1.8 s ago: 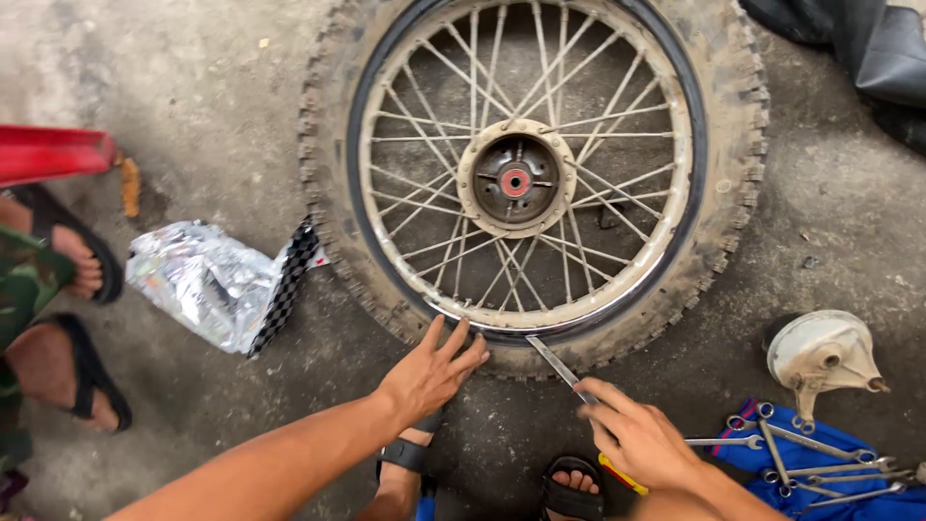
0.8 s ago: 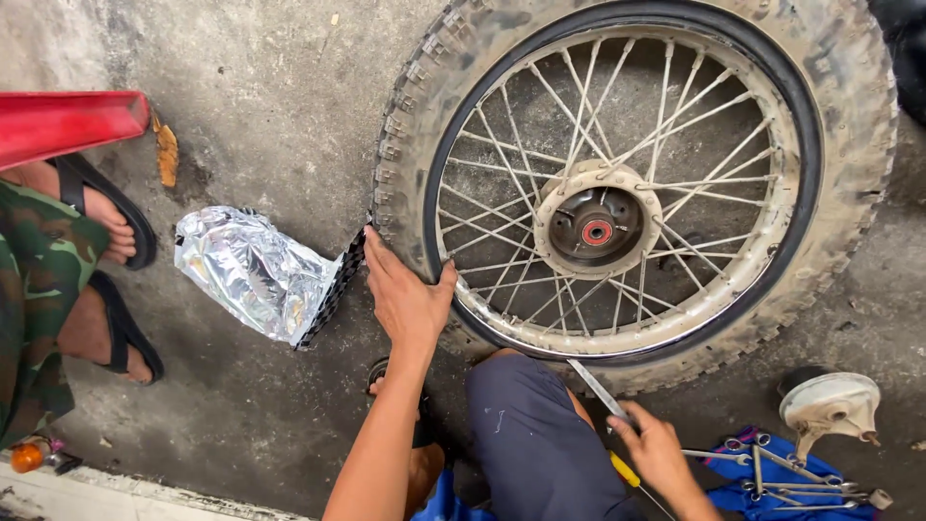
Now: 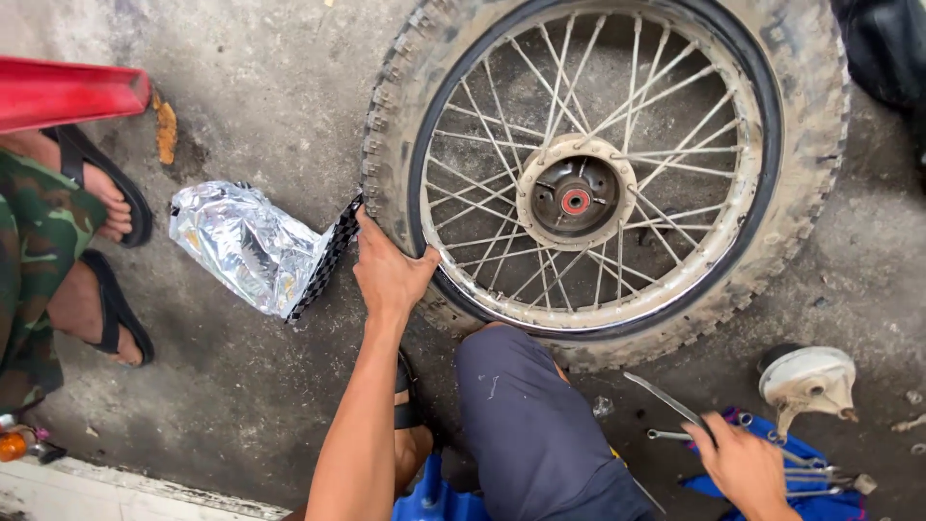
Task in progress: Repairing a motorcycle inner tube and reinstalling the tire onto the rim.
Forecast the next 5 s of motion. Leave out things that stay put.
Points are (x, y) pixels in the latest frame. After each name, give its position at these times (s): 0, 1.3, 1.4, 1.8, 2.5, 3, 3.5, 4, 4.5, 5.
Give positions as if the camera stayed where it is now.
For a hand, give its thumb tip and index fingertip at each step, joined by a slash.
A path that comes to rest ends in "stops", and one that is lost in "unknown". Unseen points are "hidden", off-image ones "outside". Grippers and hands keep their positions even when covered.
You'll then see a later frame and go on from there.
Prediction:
spoked motorcycle wheel with knobby tire: (576, 194) (586, 183) (587, 185) (594, 198) (606, 200) (603, 201) (608, 195) (599, 194) (592, 199) (583, 191)
flat metal tire lever: (673, 404) (411, 346) (406, 333) (359, 261) (461, 189) (435, 240) (312, 203) (354, 205) (347, 191) (485, 198)
left hand: (431, 248)/(358, 209) (422, 314)/(420, 319) (418, 309)/(419, 315) (395, 292)/(410, 298) (401, 314)/(415, 315) (398, 315)/(414, 314) (401, 313)/(416, 312) (395, 307)/(399, 306) (349, 229)/(357, 230) (398, 220)/(341, 207)
right hand: (686, 422)/(705, 420) (384, 370)/(385, 338) (360, 358)/(363, 349) (349, 275)/(357, 264) (495, 150)/(488, 149) (442, 231)/(447, 226) (317, 222)/(323, 200) (312, 202)/(321, 171) (307, 173)/(325, 153) (470, 127)/(455, 128)

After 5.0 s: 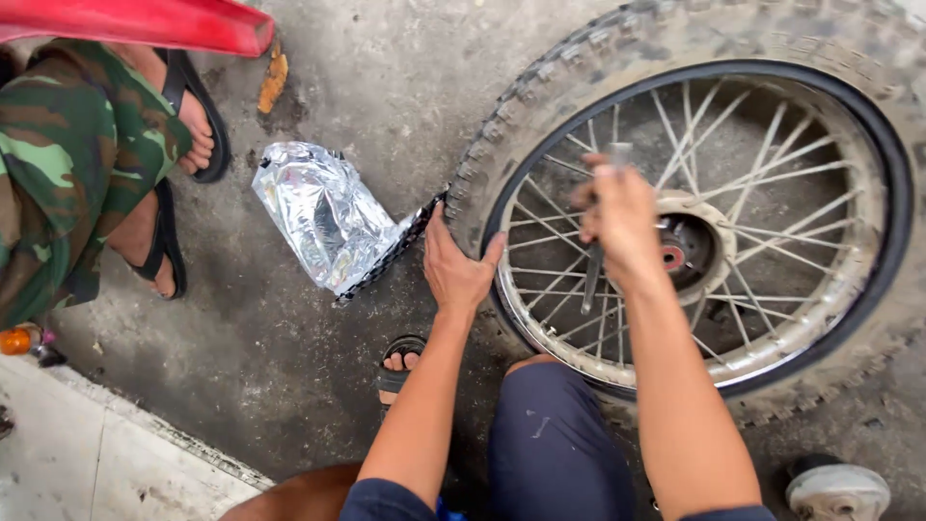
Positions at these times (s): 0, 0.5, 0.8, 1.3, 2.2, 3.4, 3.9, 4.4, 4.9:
spoked motorcycle wheel with knobby tire: (673, 250) (672, 256) (679, 259) (687, 252) (674, 253) (674, 247) (679, 243) stops
flat metal tire lever: (600, 236) (559, 217) (562, 235) (573, 171) (619, 179) (507, 172) (469, 104) (492, 109) (484, 105)
left hand: (493, 232)/(441, 204) (510, 250)/(441, 213) (515, 257)/(450, 218) (564, 276)/(546, 222) (506, 225)/(460, 162) (464, 173)/(473, 160) (465, 180)/(467, 172) (459, 169)/(455, 156) (462, 171)/(449, 155)
right hand: (610, 163)/(589, 160) (511, 188)/(533, 169) (527, 186)/(532, 187) (568, 161)/(557, 185) (723, 173)/(657, 171) (525, 183)/(529, 170) (493, 139)/(501, 106) (480, 97)/(494, 88) (461, 73)/(480, 68)

